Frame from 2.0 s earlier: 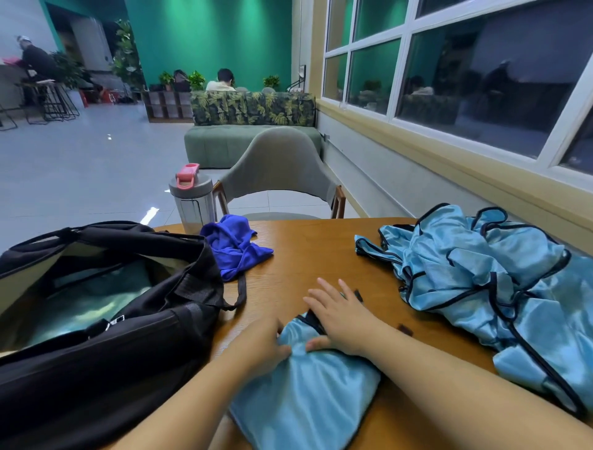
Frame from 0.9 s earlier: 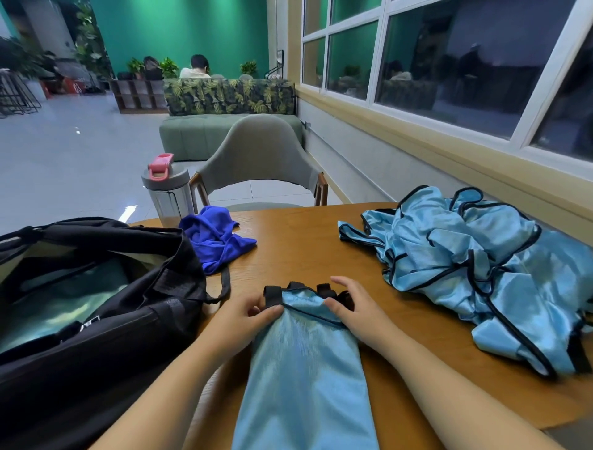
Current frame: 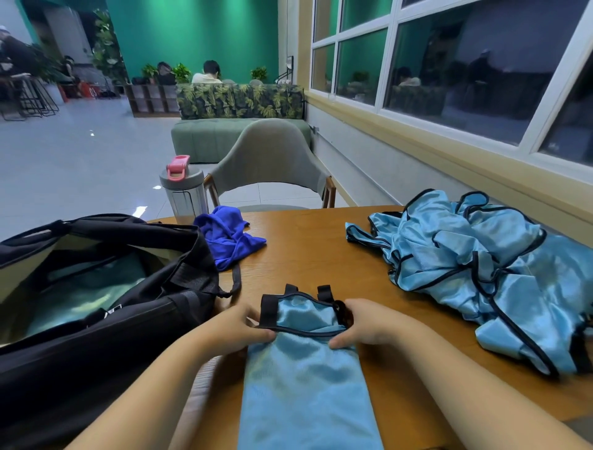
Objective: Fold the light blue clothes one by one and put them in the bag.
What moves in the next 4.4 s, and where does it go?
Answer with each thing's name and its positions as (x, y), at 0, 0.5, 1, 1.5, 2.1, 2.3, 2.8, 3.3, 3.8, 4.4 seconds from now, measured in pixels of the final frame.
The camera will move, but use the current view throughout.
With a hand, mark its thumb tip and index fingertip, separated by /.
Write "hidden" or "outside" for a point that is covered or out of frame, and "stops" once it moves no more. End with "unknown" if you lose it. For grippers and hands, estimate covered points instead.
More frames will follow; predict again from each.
light blue vest with black trim: (304, 376) (294, 363) (238, 337) (169, 312) (66, 297) (59, 310) (97, 343) (86, 319) (91, 301) (105, 303)
left hand: (276, 335)/(268, 321) (282, 312)/(285, 289) (222, 277)/(229, 249) (129, 259)/(138, 240) (5, 221)/outside (5, 247)/outside (60, 311)/(82, 303) (57, 297)/(68, 291) (96, 298)/(94, 280) (114, 303)/(102, 275)
right hand: (325, 342)/(331, 316) (303, 319)/(316, 296) (268, 287)/(255, 273) (190, 240)/(190, 213) (115, 214)/(122, 185) (107, 235)/(91, 213) (127, 291)/(118, 294) (89, 287)/(97, 261) (86, 309)/(90, 287) (103, 342)/(109, 306)

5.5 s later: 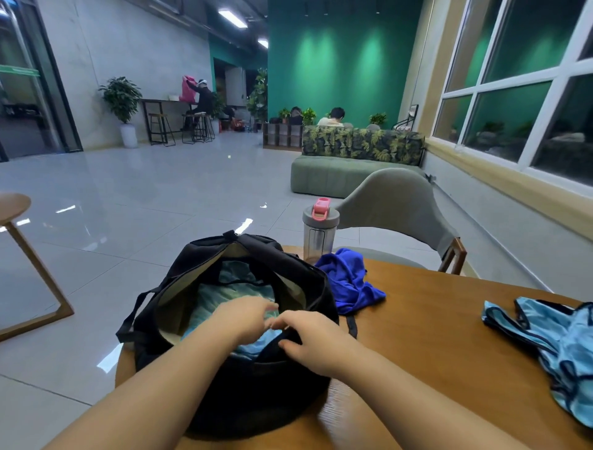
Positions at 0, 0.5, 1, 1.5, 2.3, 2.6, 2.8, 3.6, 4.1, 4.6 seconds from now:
light blue vest with black trim: (222, 302) (261, 318) stops
left hand: (279, 316)/(278, 301) (349, 322)/(360, 310) (412, 389)/(431, 368) (437, 391)/(436, 355) (439, 392)/(433, 361) (445, 394)/(436, 367) (474, 402)/(476, 368) outside outside (576, 338)/(590, 346)
right hand: (279, 336)/(267, 319) (369, 330)/(356, 317) (498, 360)/(494, 339) outside outside outside outside outside outside outside

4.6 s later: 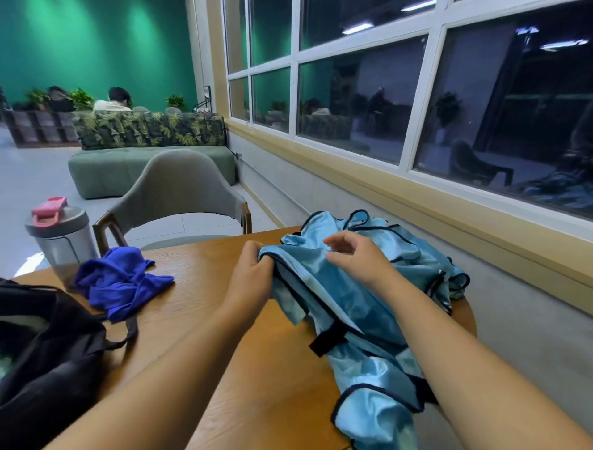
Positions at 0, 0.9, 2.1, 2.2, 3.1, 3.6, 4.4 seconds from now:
light blue vest with black trim: (357, 334) (235, 352) (235, 369) (237, 370) (240, 382) (210, 389) (200, 390)
left hand: (267, 254)/(274, 256) (129, 239)/(139, 224) (108, 221)/(99, 211) (107, 220)/(104, 216) (144, 305)/(155, 298) (81, 321)/(100, 293) (159, 314)/(157, 295)
right hand: (325, 253)/(322, 242) (176, 254)/(175, 255) (199, 320)/(198, 312) (203, 316)/(208, 315) (195, 334)/(198, 318) (238, 324)/(237, 318) (218, 301)/(215, 280)

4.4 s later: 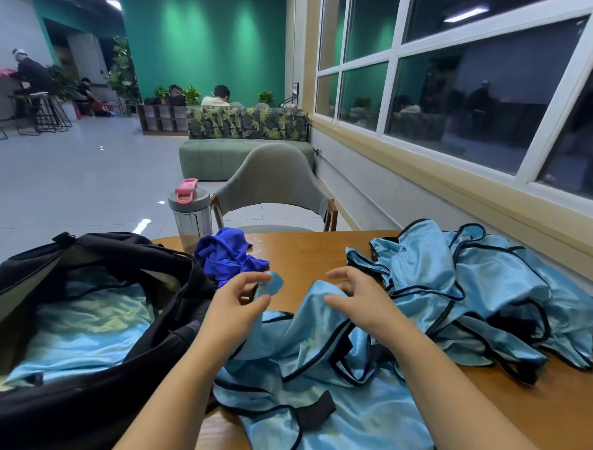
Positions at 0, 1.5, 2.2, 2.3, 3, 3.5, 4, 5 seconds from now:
light blue vest with black trim: (320, 380) (304, 379) (308, 385) (310, 385) (313, 385) (314, 384) stops
left hand: (274, 297)/(276, 279) (273, 295)/(274, 293) (286, 309)/(286, 309) (282, 304)/(284, 302) (299, 305)/(301, 304) (300, 299)/(298, 299) (303, 297)/(298, 292) (321, 288)/(317, 270)
right hand: (324, 295)/(322, 274) (290, 284)/(286, 295) (296, 297)/(296, 292) (292, 298)/(297, 298) (302, 294)/(296, 278) (317, 286)/(306, 277) (300, 300)/(297, 292) (315, 282)/(311, 287)

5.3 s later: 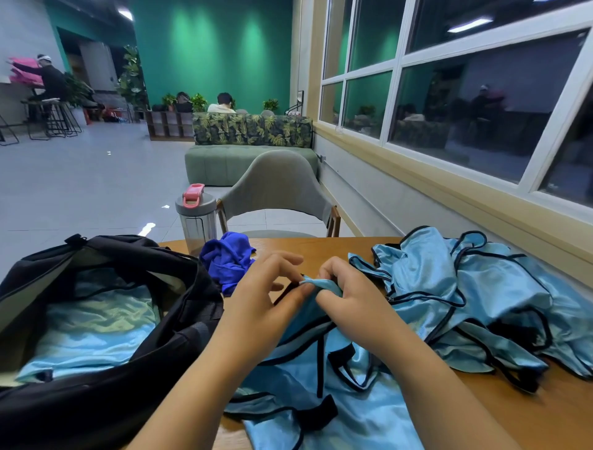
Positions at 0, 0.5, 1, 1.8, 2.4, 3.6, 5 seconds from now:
light blue vest with black trim: (320, 385) (309, 364) (315, 270) (311, 259) (310, 262) (292, 197) (290, 159)
left hand: (317, 289)/(306, 285) (305, 256)/(307, 251) (314, 162)/(297, 149) (301, 130)/(299, 117) (314, 124)/(307, 153) (258, 81)/(225, 111) (256, 15)/(205, 45)
right hand: (316, 291)/(320, 289) (336, 250)/(330, 257) (317, 108)/(310, 122) (303, 100)/(306, 118) (300, 128)/(300, 124) outside/(400, 2) outside

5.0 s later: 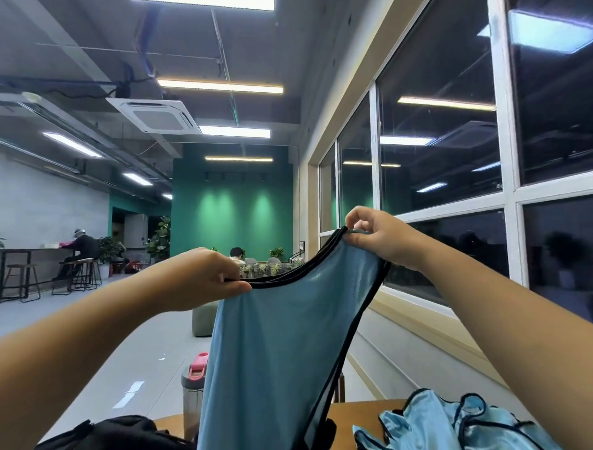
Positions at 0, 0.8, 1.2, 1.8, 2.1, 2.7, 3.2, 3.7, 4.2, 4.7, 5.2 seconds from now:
light blue vest with black trim: (276, 362) (282, 365) (293, 328) (327, 349) (330, 379) (298, 449) (291, 449) outside outside outside outside
left hand: (255, 289)/(226, 292) (256, 290)/(237, 294) (267, 246)/(246, 241) (261, 274)/(259, 272) (258, 281)/(249, 275) (252, 378)/(248, 364) (254, 392)/(255, 382) (250, 440)/(269, 440) outside outside outside/(259, 449)
right hand: (336, 237)/(344, 234) (367, 232)/(352, 233) (382, 170)/(367, 166) (388, 146)/(378, 163) (396, 141)/(397, 155) (351, 279)/(350, 288) (327, 328)/(331, 329) (320, 368)/(324, 368) (302, 398)/(305, 383) outside outside

